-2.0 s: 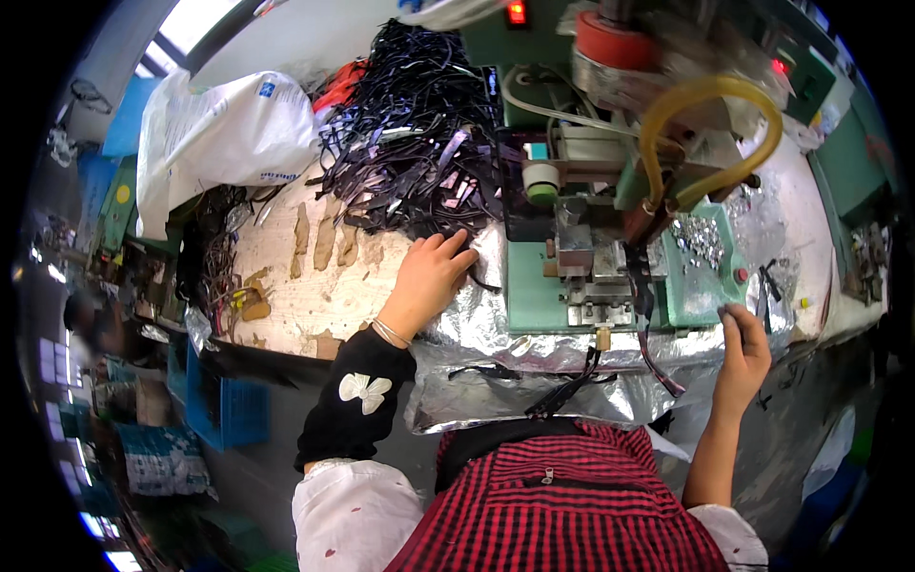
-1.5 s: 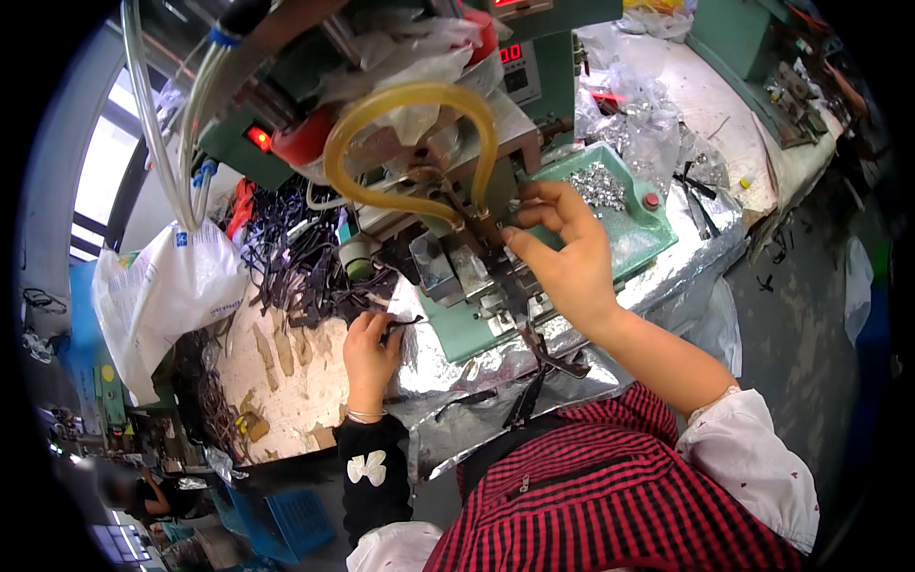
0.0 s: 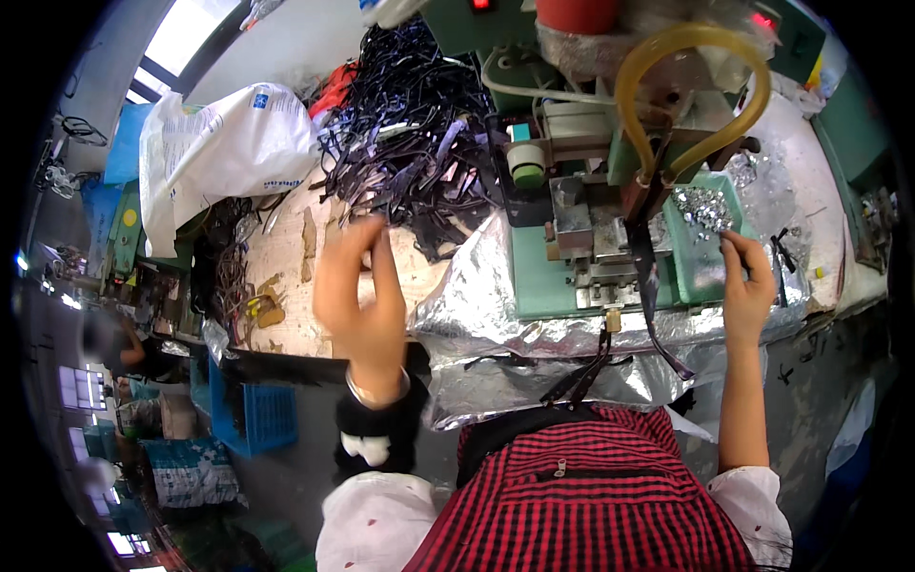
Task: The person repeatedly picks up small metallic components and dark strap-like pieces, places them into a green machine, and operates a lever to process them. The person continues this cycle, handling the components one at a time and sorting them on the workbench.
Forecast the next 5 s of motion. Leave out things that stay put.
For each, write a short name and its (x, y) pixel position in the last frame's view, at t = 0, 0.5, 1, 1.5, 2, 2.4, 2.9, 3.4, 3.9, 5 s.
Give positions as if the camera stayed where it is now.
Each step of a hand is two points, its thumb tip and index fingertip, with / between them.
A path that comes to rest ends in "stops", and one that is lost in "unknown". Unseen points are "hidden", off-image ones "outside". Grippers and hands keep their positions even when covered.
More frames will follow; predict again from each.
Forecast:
dark eyeglass temple piece: hidden (404, 233) (419, 234) (468, 254) (645, 298) (642, 308) (642, 307) (642, 307) (642, 307) hidden
dark eyeglass temple piece: hidden hidden hidden hidden hidden hidden hidden hidden (396, 243) (637, 290)
small metal hinge: (722, 236) (726, 267) (650, 212) hidden hidden hidden hidden hidden hidden hidden
left hand: (393, 239)/(391, 226) (408, 240)/(406, 227) (422, 224)/(422, 228) (495, 261)/(494, 242) (630, 301)/(647, 295) (632, 310)/(650, 295) (497, 191)/(435, 138) (413, 242)/(392, 258) (392, 224)/(388, 221) (640, 308)/(648, 301)
right hand: (724, 247)/(725, 235) (729, 273)/(730, 263) (647, 217)/(664, 185) (689, 248)/(685, 208) (736, 221)/(733, 202) (704, 255)/(707, 250) (686, 222)/(686, 210) (687, 240)/(690, 226) (636, 215)/(661, 176) (714, 250)/(715, 226)

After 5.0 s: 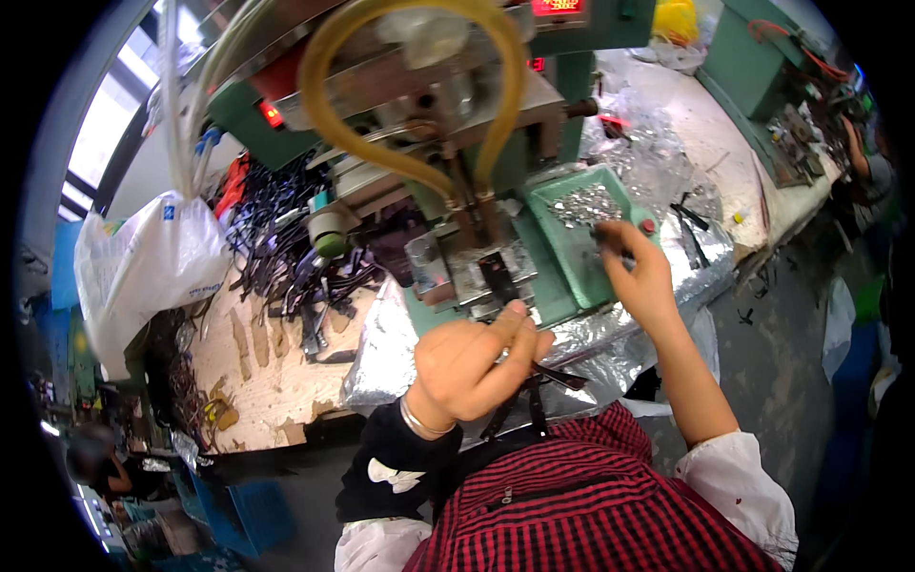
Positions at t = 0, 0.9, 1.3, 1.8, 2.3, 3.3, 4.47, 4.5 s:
dark eyeglass temple piece: hidden hidden (291, 307) (351, 317) (494, 316) (543, 324) hidden hidden
dark eyeglass temple piece: hidden hidden hidden hidden hidden hidden (371, 274) (388, 286)
left hand: (531, 331)/(531, 325) (332, 357)/(332, 342) (301, 316)/(290, 307) (328, 297)/(351, 300) (495, 329)/(499, 322) (310, 324)/(303, 320) (342, 279)/(345, 268) (365, 291)/(366, 281)
right hand: (611, 246)/(606, 223) (597, 239)/(595, 233) (617, 240)/(615, 229) (515, 245)/(529, 205) (520, 292)/(515, 207) (613, 236)/(615, 223) (505, 271)/(517, 205) (508, 278)/(515, 208)

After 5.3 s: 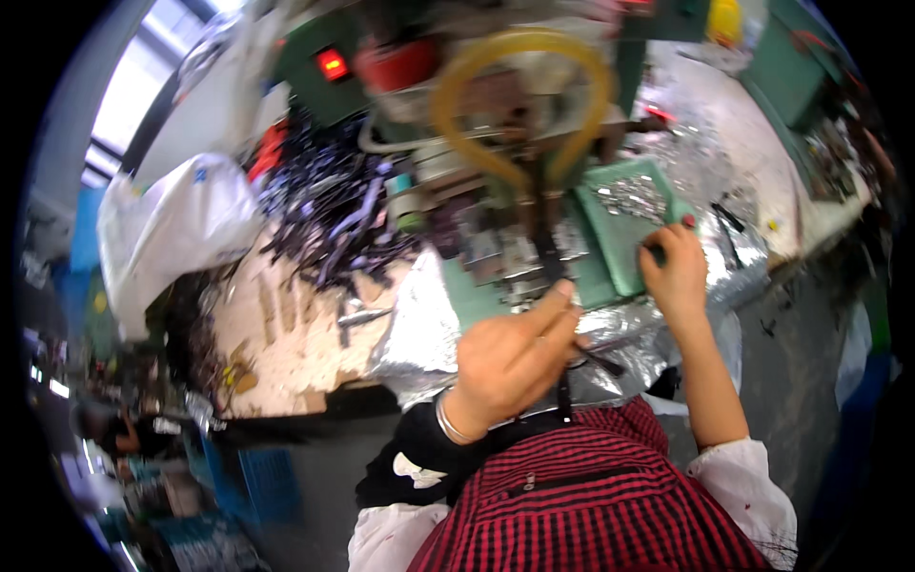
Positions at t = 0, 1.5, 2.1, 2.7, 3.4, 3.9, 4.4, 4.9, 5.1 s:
dark eyeglass temple piece: hidden (383, 284) (569, 292) (569, 311) (569, 311) (569, 311) hidden hidden hidden
dark eyeglass temple piece: hidden hidden (356, 310) (356, 310) (342, 323) (375, 278) (391, 207) (397, 198) (562, 308)
left hand: (563, 339)/(568, 321) (420, 245)/(409, 237) (567, 308)/(577, 298) (518, 357)/(529, 334) (344, 310)/(334, 312) (352, 263)/(361, 259) (409, 196)/(404, 191) (425, 200)/(413, 203) (545, 298)/(544, 296)
right hand: (648, 250)/(655, 244) (563, 226)/(584, 181) (652, 238)/(643, 213) (630, 228)/(631, 219) (652, 232)/(652, 227) (577, 223)/(582, 201) (549, 228)/(568, 176) (551, 237)/(560, 172) (581, 276)/(572, 178)

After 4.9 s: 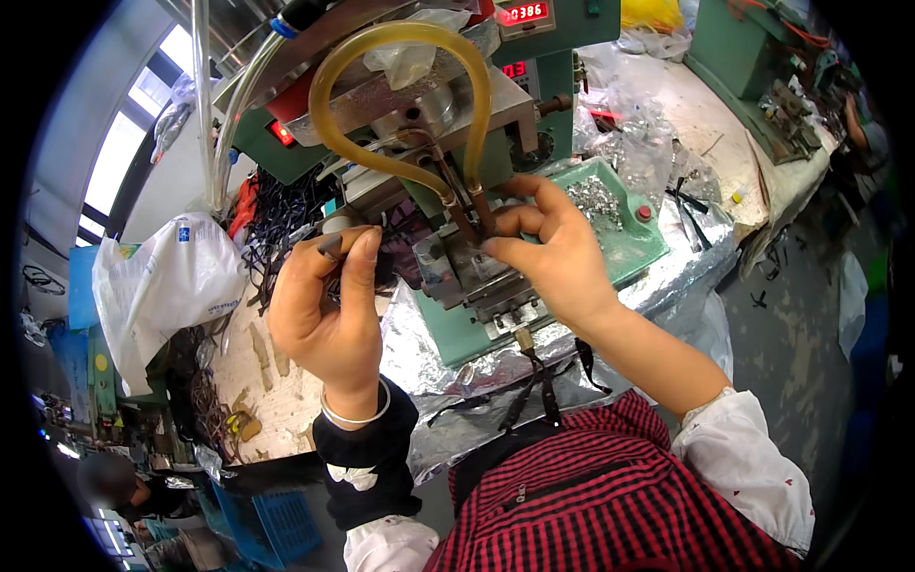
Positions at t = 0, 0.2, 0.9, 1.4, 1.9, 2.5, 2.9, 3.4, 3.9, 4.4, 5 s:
dark eyeglass temple piece: (343, 246) (501, 317) (506, 304) (526, 322) (526, 322) (526, 322) hidden hidden hidden hidden hidden
dark eyeglass temple piece: hidden hidden hidden hidden hidden (246, 239) (404, 314) (519, 306) (521, 319) stops
left hand: (370, 243)/(360, 247) (493, 311)/(489, 309) (529, 332)/(530, 315) (332, 328)/(336, 315) (350, 312)/(349, 307) (250, 239)/(245, 239) (404, 347)/(396, 333) (529, 323)/(532, 315) (471, 371)/(462, 352) (358, 351)/(350, 357) (356, 306)/(342, 316)
right hand: (493, 255)/(495, 194) (525, 286)/(503, 198) (608, 255)/(613, 243) (588, 224)/(584, 213) (630, 255)/(626, 241) (494, 249)/(506, 196) (594, 245)/(582, 214) (631, 196)/(628, 176) (610, 246)/(611, 240) (634, 244)/(634, 233) (513, 243)/(519, 207)

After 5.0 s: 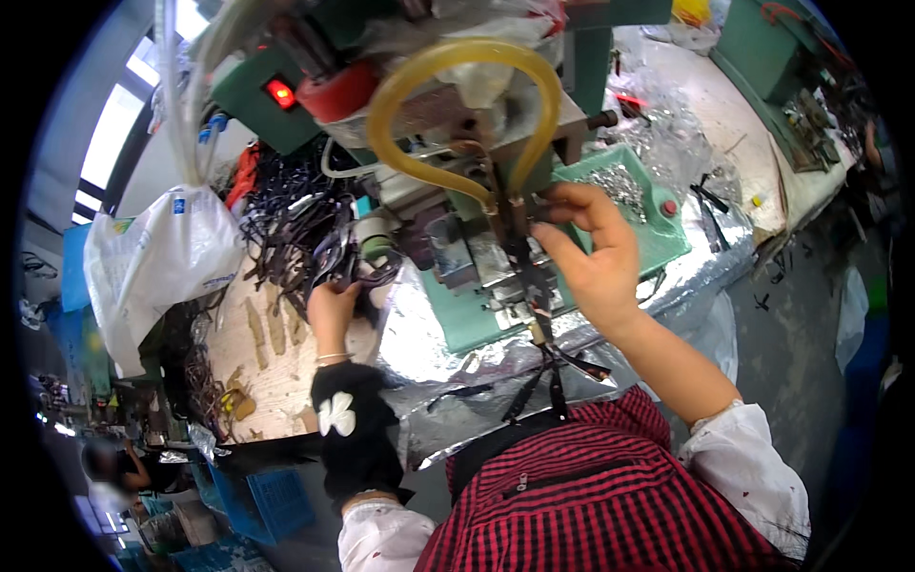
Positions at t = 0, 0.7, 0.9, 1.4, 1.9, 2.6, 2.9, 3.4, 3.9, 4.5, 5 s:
dark eyeglass temple piece: (347, 283) (308, 358) (355, 249) (540, 301) (539, 305) (544, 319) (544, 319) (544, 319) hidden hidden hidden
dark eyeglass temple piece: hidden hidden hidden hidden hidden hidden hidden (343, 317) (537, 294) (540, 309) (545, 316)
left hand: (355, 283)/(340, 293) (304, 335)/(314, 327) (347, 255)/(346, 262) (557, 341)/(542, 341) (558, 340)/(549, 325) (335, 325)/(323, 328) (309, 270)/(310, 279) (344, 302)/(335, 313) (531, 329)/(539, 320) (535, 345)/(538, 323) (426, 245)/(360, 204)
right hand: (536, 231)/(545, 192) (528, 235)/(543, 184) (514, 240)/(532, 188) (558, 246)/(546, 172) (639, 227)/(637, 208) (616, 207)/(613, 195) (654, 236)/(650, 223) (531, 229)/(550, 180) (584, 219)/(579, 168) (613, 228)/(619, 217) (617, 207)/(613, 195)

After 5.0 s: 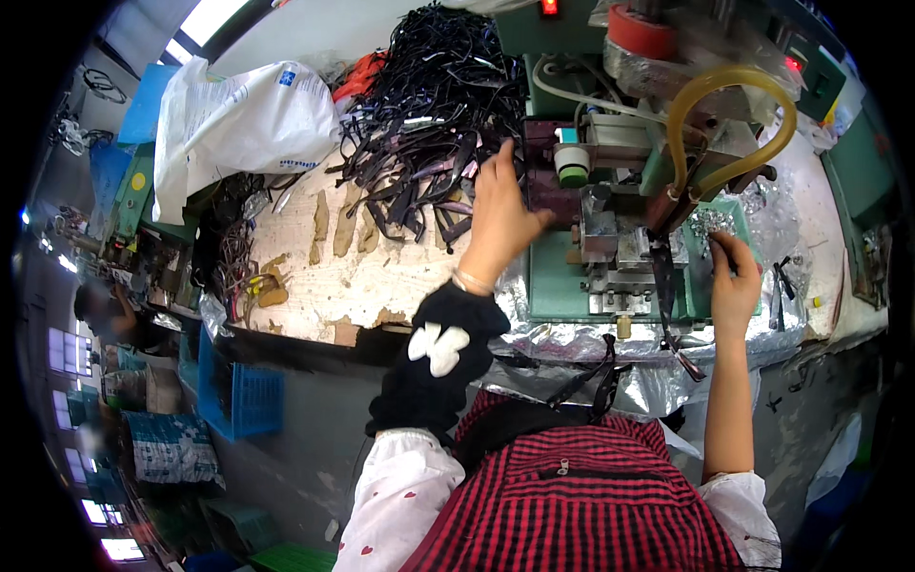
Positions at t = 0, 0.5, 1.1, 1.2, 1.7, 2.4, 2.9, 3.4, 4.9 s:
dark eyeglass temple piece: hidden hidden (445, 240) (432, 240) (649, 291) (645, 296) (659, 315) (659, 315) hidden
dark eyeglass temple piece: hidden hidden hidden hidden hidden hidden hidden (420, 219) (653, 300)
small metal hinge: hidden hidden hidden hidden hidden hidden (698, 230) (716, 276) hidden
left hand: (544, 207)/(499, 143) (458, 211)/(465, 206) (437, 246)/(439, 237) (423, 238)/(425, 234) (637, 320)/(650, 313) (636, 317)/(656, 308) (519, 188)/(473, 135) (447, 254)/(440, 248) (641, 314)/(662, 305)
right hand: (719, 249)/(720, 237) (701, 240)/(704, 227) (660, 244)/(687, 194) (663, 269)/(693, 196) (707, 278)/(704, 257) (712, 281)/(719, 273) (707, 242)/(706, 229) (721, 286)/(724, 276) (716, 284)/(723, 274)

